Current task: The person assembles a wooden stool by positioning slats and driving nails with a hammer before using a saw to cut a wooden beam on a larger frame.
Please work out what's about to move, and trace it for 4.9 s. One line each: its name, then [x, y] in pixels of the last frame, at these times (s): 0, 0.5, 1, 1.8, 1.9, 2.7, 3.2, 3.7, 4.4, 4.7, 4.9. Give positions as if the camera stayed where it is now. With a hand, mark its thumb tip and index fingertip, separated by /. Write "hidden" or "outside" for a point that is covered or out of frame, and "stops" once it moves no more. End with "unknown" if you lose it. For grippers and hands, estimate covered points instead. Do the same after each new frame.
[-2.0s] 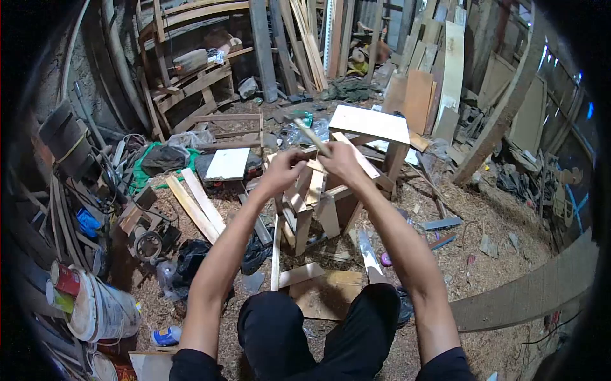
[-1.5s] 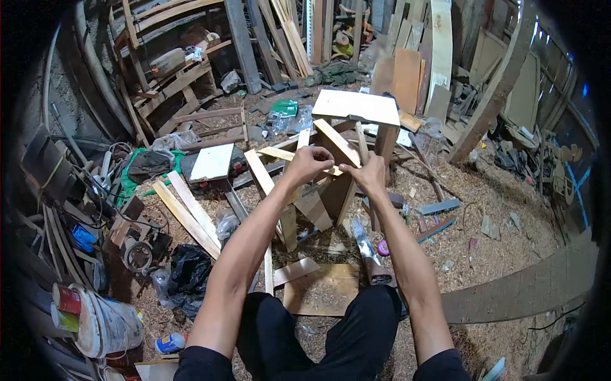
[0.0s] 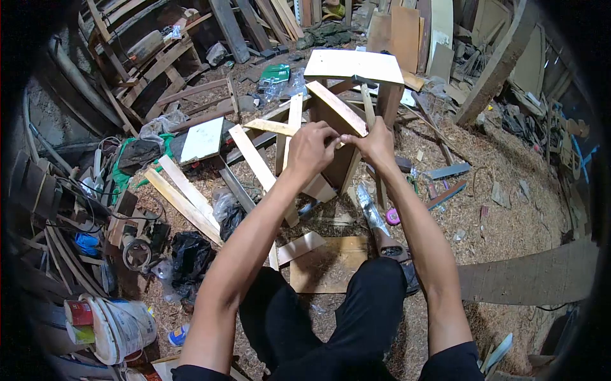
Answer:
wooden-handled hammer: [372, 129] [379, 151] [377, 179] [377, 176] [376, 179] [379, 170] [381, 183] [380, 179] [379, 163] [372, 167] [378, 158]
left hand: [339, 141]/[333, 136] [335, 145]/[333, 141] [337, 145]/[333, 140] [337, 146]/[332, 142] [337, 146]/[332, 142] [337, 145]/[332, 142] [328, 146]/[330, 145] [327, 109]/[317, 104] [322, 113]/[312, 96] stops
right hand: [344, 138]/[371, 124] [365, 152]/[372, 135] [377, 183]/[373, 160] [375, 181]/[372, 153] [375, 181]/[372, 154] [379, 176]/[375, 153] [378, 181]/[376, 157] [379, 184]/[380, 164] [378, 163]/[377, 136] [375, 169]/[369, 143] [378, 168]/[372, 144]

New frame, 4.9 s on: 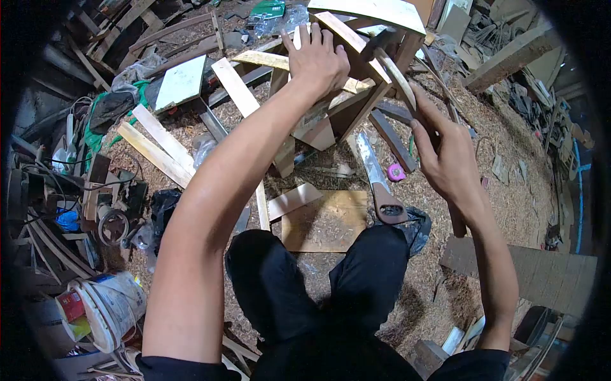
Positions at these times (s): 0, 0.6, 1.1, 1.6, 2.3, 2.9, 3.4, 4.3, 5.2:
wooden-handled hammer: [418, 116] [417, 115] [419, 113] [413, 132] [423, 114] [420, 115] [418, 117] [419, 111] [418, 111]

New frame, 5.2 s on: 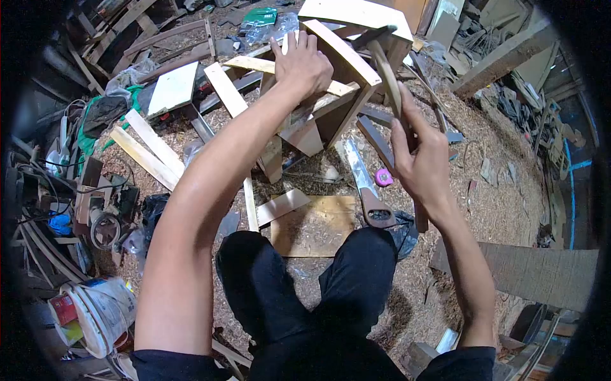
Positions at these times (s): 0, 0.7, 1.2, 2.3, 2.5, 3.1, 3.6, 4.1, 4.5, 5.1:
wooden-handled hammer: [400, 114] [393, 139] [385, 138] [390, 89] [394, 71] [377, 73] [367, 91] [363, 117] [384, 151] [419, 118]
wooden stool frame with cross braces: [292, 100] [293, 100] [293, 98] [294, 112] [295, 99] [302, 95] [300, 94] [291, 130] [304, 162] [284, 148]
left hand: [319, 56]/[309, 38] [318, 55]/[307, 37] [319, 51]/[307, 35] [292, 74]/[257, 76] [290, 66]/[253, 72] [294, 75]/[258, 77] [222, 51]/[233, 77] [216, 105]/[246, 116] [253, 70]/[270, 82] [255, 77]/[250, 86]
right hand: [395, 134]/[391, 98] [393, 142]/[387, 110] [387, 150]/[384, 117] [365, 90]/[386, 84] [368, 71]/[387, 63] [350, 76]/[376, 73] [335, 90]/[348, 83] [334, 110]/[353, 109] [366, 148]/[364, 138] [392, 106]/[397, 112]

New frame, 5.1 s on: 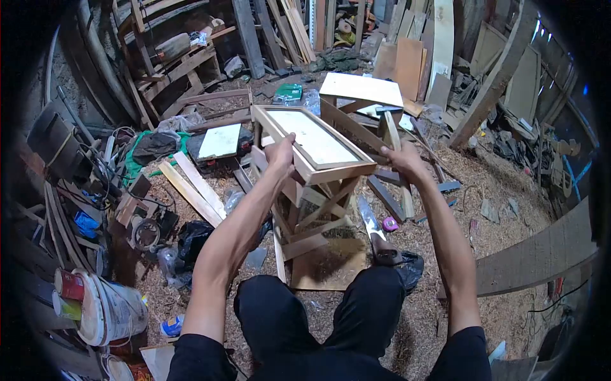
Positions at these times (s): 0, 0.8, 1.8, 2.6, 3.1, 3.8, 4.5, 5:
wooden-handled hammer: [399, 157] [372, 169] [378, 154] [373, 150] [365, 136] [373, 141] [345, 188] [349, 216]
wooden stool frame with cross braces: [310, 186] [296, 178] [350, 164] [336, 157] [327, 151] [331, 155] [329, 161] [329, 161]
long pale wooden slat: [279, 250] [279, 250] [279, 250] [279, 250] [279, 250] [279, 250] [298, 236] [277, 223]
left hand: [294, 135]/[288, 142] [235, 125]/[235, 132] [363, 138]/[367, 141] [305, 119]/[300, 145] [305, 116]/[304, 136] [305, 124]/[311, 143] [302, 231]/[301, 227] [282, 230]/[275, 218]
right hand: [380, 150]/[385, 156] [356, 161]/[363, 168] [366, 136]/[371, 149] [362, 134]/[362, 140] [352, 127]/[353, 129] [360, 130]/[365, 139] [343, 196]/[332, 180] [345, 222]/[340, 215]

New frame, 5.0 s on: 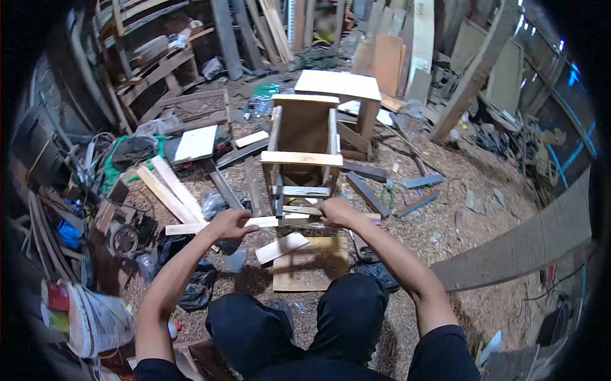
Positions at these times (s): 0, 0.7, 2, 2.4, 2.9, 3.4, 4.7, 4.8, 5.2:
wooden-handled hammer: [327, 212] [337, 240] [341, 231] stops
long pale wooden slat: [253, 223] [265, 230] [253, 206] [260, 117] [271, 104] [287, 120] [276, 131] stops
left hand: [257, 230]/[251, 218] [276, 233]/[271, 225] [259, 216]/[258, 203] [275, 125]/[266, 111] [262, 120]/[263, 108] [296, 121]/[290, 113] [268, 145]/[263, 148] stops
right hand: [323, 219]/[317, 212] [332, 248]/[336, 234] [339, 218]/[335, 204] [350, 136]/[355, 127] [356, 135]/[353, 136] [367, 137]/[365, 139] [342, 113]/[342, 112] stops

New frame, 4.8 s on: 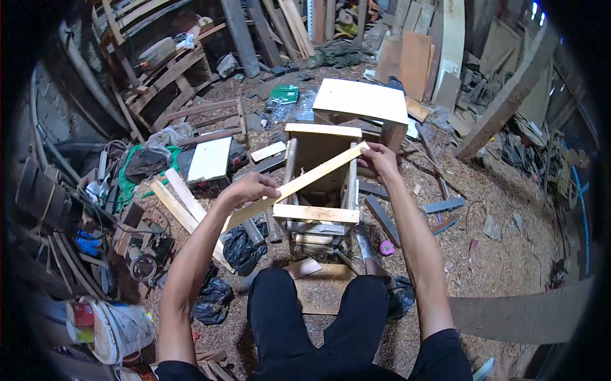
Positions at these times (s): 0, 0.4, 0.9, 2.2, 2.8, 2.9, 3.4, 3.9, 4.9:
long pale wooden slat: [291, 188] [290, 189] [288, 189] [280, 198] [276, 197] [284, 194] [294, 186] [300, 175] [364, 66]
hand saw with brown handle: [368, 251] [368, 251] [368, 251] [368, 251] [370, 256] [370, 257] [391, 232] [381, 231] [481, 218]
left hand: [280, 197]/[276, 196] [278, 197]/[276, 195] [277, 197]/[276, 193] [342, 167]/[348, 155] [338, 166]/[345, 154] [340, 166]/[346, 156] [355, 151]/[344, 151] [361, 147]/[352, 153] [452, 69]/[428, 78]
right hand: [362, 149]/[363, 145] [360, 151]/[361, 148] [359, 146]/[361, 146] [377, 227]/[378, 227] [373, 282]/[378, 275] [374, 282]/[377, 276] [396, 257]/[390, 268] [390, 251]/[381, 271] unknown

